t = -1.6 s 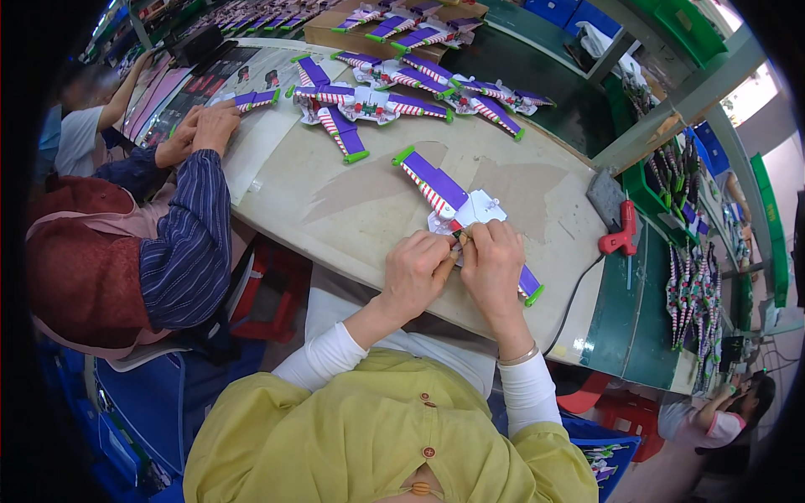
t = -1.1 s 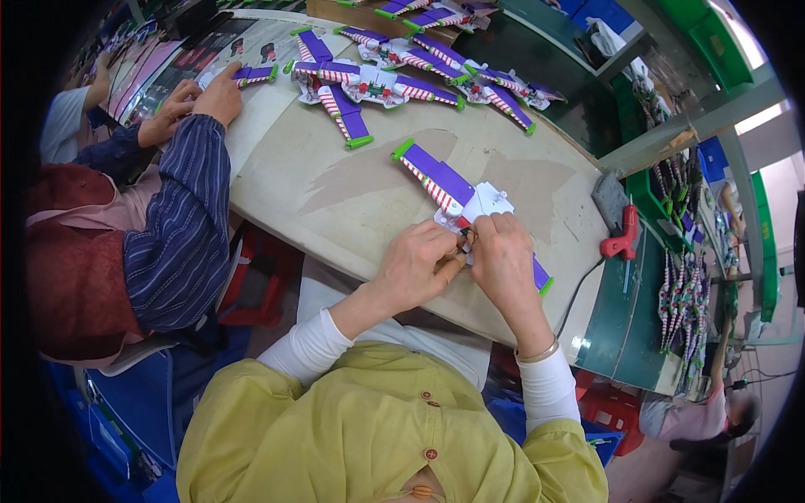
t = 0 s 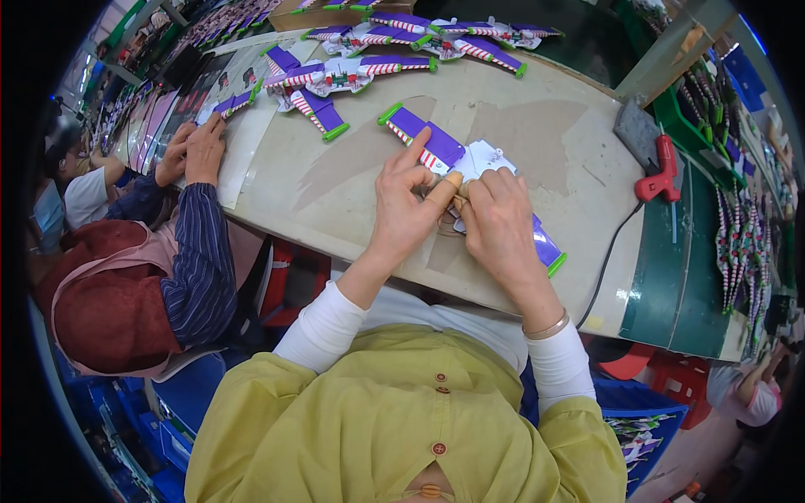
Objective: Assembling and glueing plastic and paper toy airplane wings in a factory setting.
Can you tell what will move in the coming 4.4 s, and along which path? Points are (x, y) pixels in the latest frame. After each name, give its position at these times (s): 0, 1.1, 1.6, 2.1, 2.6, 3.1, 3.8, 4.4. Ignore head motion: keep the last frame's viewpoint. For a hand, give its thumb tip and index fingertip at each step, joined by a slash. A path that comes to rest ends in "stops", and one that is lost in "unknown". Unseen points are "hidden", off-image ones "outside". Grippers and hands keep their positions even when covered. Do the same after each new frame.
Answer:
purple and white toy wing: (475, 174) (464, 164) outside outside outside outside outside hidden
bunch of purple and white toy wings: hidden hidden hidden hidden hidden hidden (559, 48) (480, 34)
left hand: (451, 184)/(426, 197) (435, 217)/(412, 169) outside (390, 15)/(381, 21) (455, 96)/(476, 103) (457, 99)/(470, 106) (429, 87)/(442, 96) (435, 86)/(451, 93)
right hand: (470, 206)/(471, 201) (504, 193)/(513, 169) (493, 200)/(501, 176) (498, 212)/(507, 186) (565, 86)/(561, 59) (559, 59)/(539, 32) (580, 96)/(599, 92) (496, 86)/(518, 63)

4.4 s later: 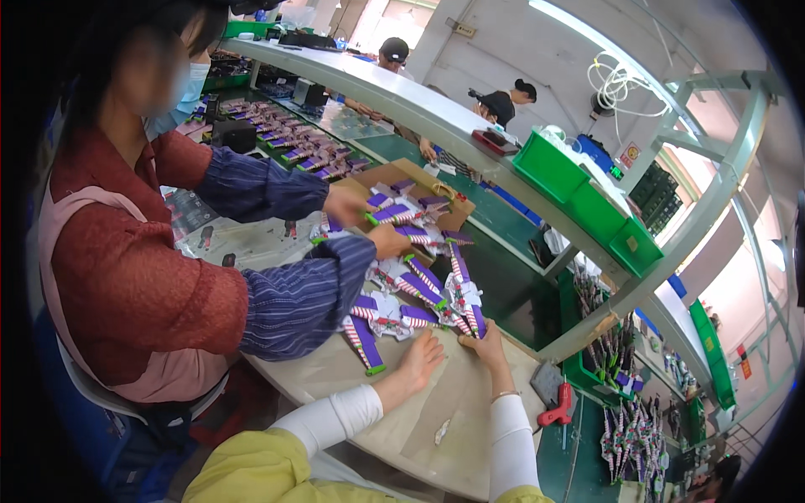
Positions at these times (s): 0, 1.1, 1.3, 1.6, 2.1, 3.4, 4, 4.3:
bunch of purple and white toy wings: (463, 296) (470, 356) (473, 354) (477, 356) (490, 355) (497, 360) (494, 361) (481, 359)
purple and white toy wing: (387, 314) (392, 319) (390, 333) (413, 376) (480, 342) hidden hidden hidden
purple and white toy wing: (395, 274) (395, 274) (395, 274) (395, 274) (395, 274) (385, 269) (468, 341) hidden
left hand: (425, 328)/(426, 332) (388, 309)/(399, 313) (385, 321)/(396, 323) (413, 360)/(417, 374) (465, 360)/(453, 366) (393, 273)/(397, 278) (461, 375)/(457, 371) (455, 396)/(441, 373)
right hand: (460, 337)/(479, 323) (454, 400)/(463, 399) (452, 400)/(458, 398) (455, 398)/(452, 394) (458, 401)/(461, 387) (458, 402)/(462, 399) (455, 398)/(458, 388) (453, 403)/(459, 389)

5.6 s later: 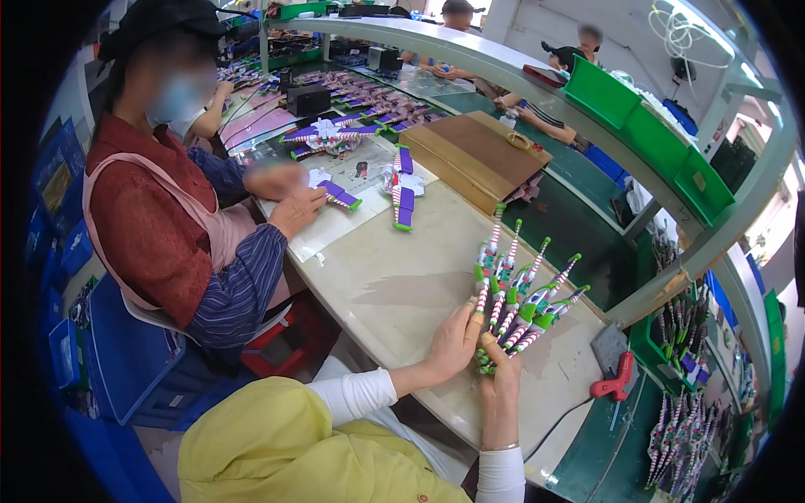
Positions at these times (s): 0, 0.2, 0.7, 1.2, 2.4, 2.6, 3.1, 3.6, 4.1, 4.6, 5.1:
bunch of purple and white toy wings: (522, 292) (522, 292) (527, 292) (521, 294) (509, 311) stops
purple and white toy wing: (404, 185) (404, 185) (406, 182) (416, 209) (460, 286) hidden hidden hidden hidden hidden hidden
left hand: (478, 318)/(475, 311) (484, 318)/(484, 313) (411, 219)/(379, 204) (438, 233)/(439, 233) (500, 358)/(504, 358) (497, 366)/(502, 365) (497, 379)/(503, 375) (498, 385)/(504, 379) (497, 388)/(505, 381) (499, 389)/(508, 379) (505, 372)/(509, 376)
right hand: (486, 337)/(493, 324) (489, 334)/(495, 320) (489, 340)/(488, 330) (481, 346)/(485, 336) (525, 371)/(538, 367) (524, 374)/(537, 368) (522, 377)/(537, 373) (518, 376)/(538, 368) (517, 378)/(537, 368) (519, 378)/(539, 366) (468, 331)/(473, 301)

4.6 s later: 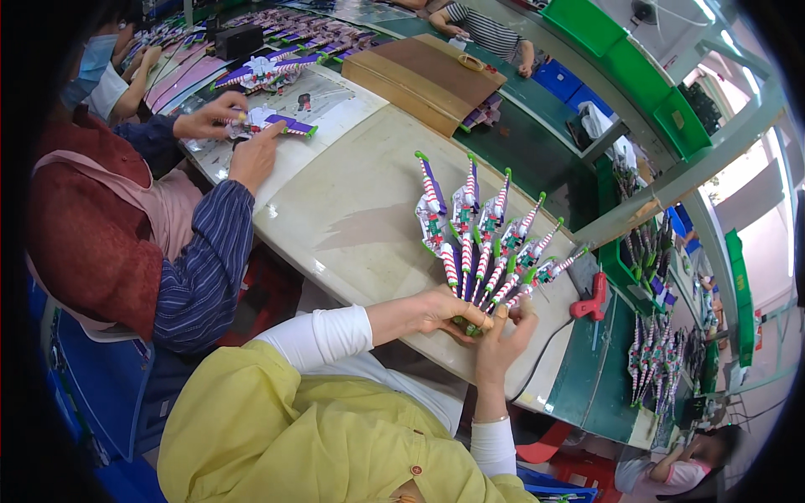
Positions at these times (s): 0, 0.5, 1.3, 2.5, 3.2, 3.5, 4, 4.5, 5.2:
left hand: (488, 323)/(494, 311) (491, 305)/(494, 308) stops
right hand: (507, 310)/(525, 296) (451, 267)/(453, 234) (442, 272)/(447, 228) (436, 272)/(437, 230) (431, 272)/(431, 226) (432, 274)/(436, 231) (435, 271)/(439, 227) (440, 269)/(443, 236) (438, 272)/(443, 222)

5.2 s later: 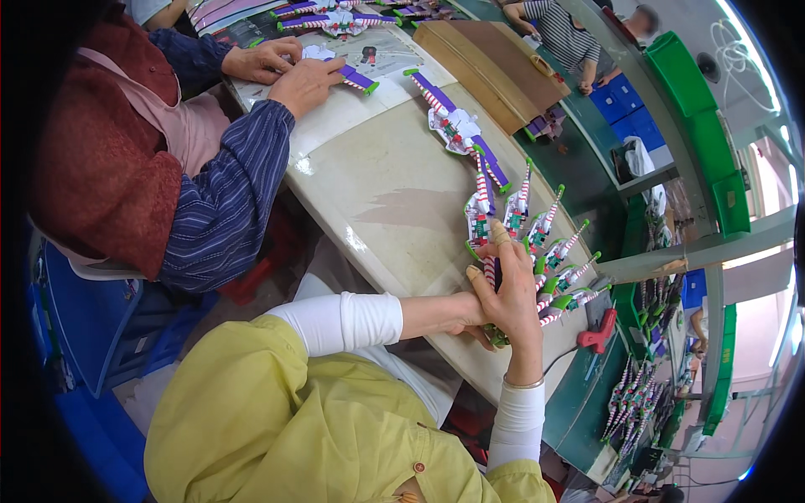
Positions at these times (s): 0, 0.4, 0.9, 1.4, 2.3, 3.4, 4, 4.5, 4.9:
red hot glue gun: (600, 334) (600, 334) (600, 334) (599, 329) (540, 311) (573, 345) (578, 341) (587, 335) (581, 332)
left hand: (519, 315)/(518, 322) (514, 312)/(513, 323) (500, 328)/(502, 321) (498, 326)/(500, 319) (495, 324)/(505, 308) (495, 322)/(496, 318) stops
right hand: (477, 272)/(496, 223) (480, 272)/(495, 239) (605, 333)/(611, 335) (603, 324)/(590, 321) (527, 320)/(528, 305) (557, 362)/(559, 354) (560, 356)/(565, 351) (569, 347)/(574, 344) (565, 347)/(577, 341)

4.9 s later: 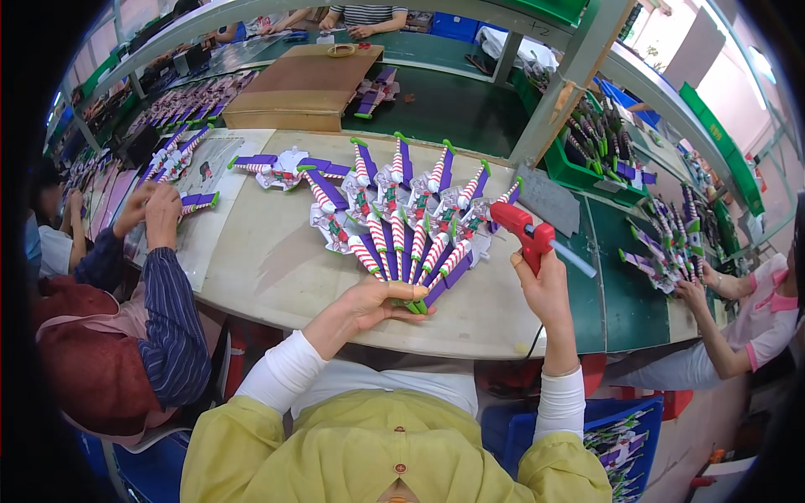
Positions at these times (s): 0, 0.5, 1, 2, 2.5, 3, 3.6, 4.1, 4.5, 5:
red hot glue gun: (526, 233) (509, 226) (491, 225) (499, 202) (473, 202) (468, 195) (471, 176) (461, 183) (433, 200) (433, 172)
right hand: (515, 260)/(526, 244) (503, 257)/(505, 240) (490, 259)/(497, 240) (496, 231)/(507, 204) (476, 236)/(482, 215) (467, 230)/(475, 211) (467, 207)/(475, 189) (463, 214)/(475, 198) (442, 234)/(455, 214) (436, 208)/(445, 186)

